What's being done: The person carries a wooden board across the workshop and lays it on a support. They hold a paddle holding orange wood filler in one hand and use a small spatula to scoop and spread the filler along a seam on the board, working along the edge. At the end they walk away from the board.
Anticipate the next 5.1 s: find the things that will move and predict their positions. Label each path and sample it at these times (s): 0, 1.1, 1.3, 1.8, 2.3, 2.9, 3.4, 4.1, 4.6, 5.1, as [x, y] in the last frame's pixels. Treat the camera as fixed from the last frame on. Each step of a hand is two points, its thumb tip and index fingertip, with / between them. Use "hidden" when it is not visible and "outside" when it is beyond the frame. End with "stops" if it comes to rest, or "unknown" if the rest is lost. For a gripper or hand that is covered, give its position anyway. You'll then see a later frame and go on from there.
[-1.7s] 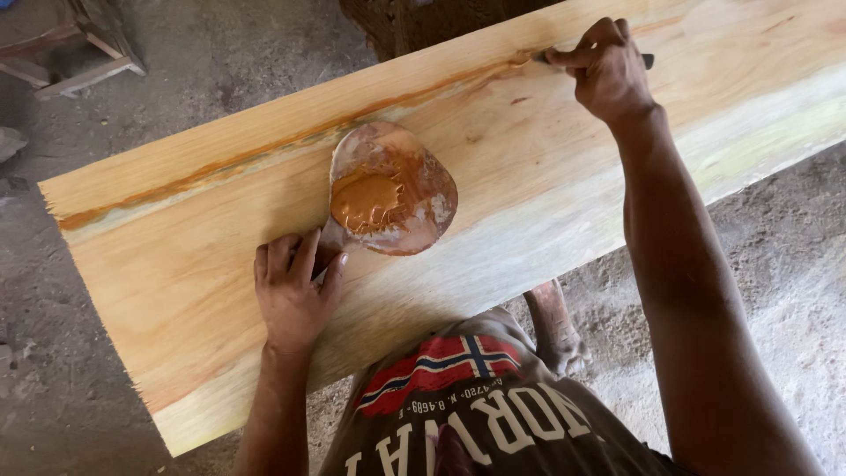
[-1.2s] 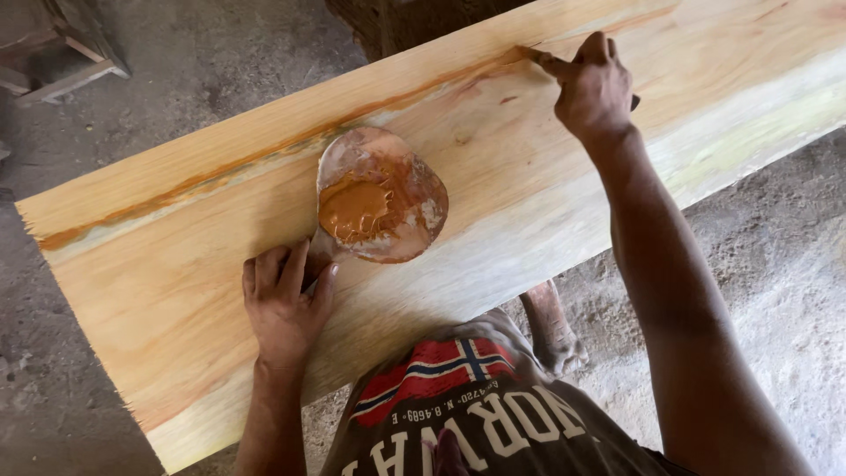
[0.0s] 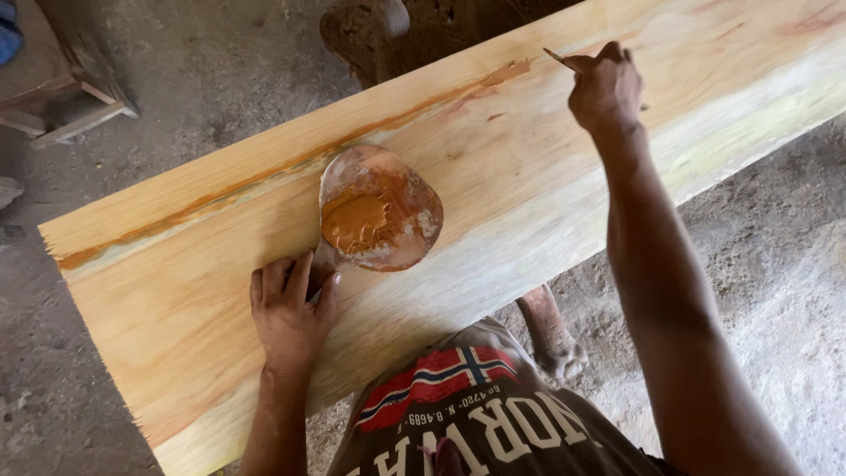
small dark-handled spatula: [568, 63] [523, 86] [536, 77] [511, 91] [528, 88] [559, 61] [547, 77] [514, 90] [534, 76] [526, 90]
right hand: [567, 69]/[553, 54] [529, 98]/[512, 66] [532, 89]/[519, 71] [539, 84]/[531, 61] [532, 84]/[513, 69] [568, 59]/[548, 57] [549, 82]/[534, 64] [519, 108]/[507, 85] [540, 84]/[532, 65] [544, 95]/[530, 76]

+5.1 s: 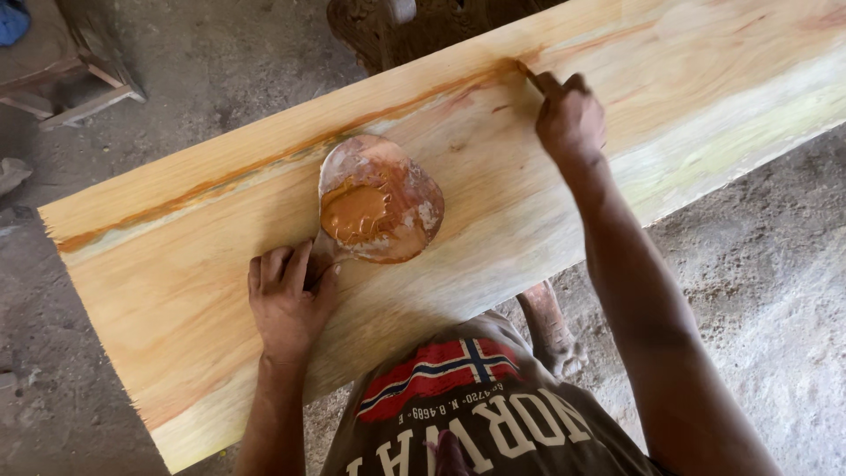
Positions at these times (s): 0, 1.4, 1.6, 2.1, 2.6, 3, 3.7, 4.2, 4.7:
round paddle with orange filler: [375, 204] [377, 205] [378, 202] [376, 203] [357, 205] [459, 179] [566, 186] [570, 185] hidden
small dark-handled spatula: [537, 81] [521, 125] [551, 97] [512, 85] [506, 177] [608, 295] [657, 235] [668, 177] hidden
left hand: [332, 269]/[310, 242] [335, 269]/[312, 243] [336, 268]/[313, 241] [335, 268]/[311, 240] [329, 267]/[308, 238] [412, 231]/[403, 203] [537, 205]/[536, 163] [548, 205]/[540, 141] unknown
right hand: [555, 86]/[542, 66] [540, 135]/[527, 121] [548, 116]/[537, 104] [528, 98]/[520, 78] [523, 189]/[511, 168] [612, 312]/[617, 289] [663, 245]/[663, 234] [675, 194]/[680, 165] [828, 277]/[844, 288]

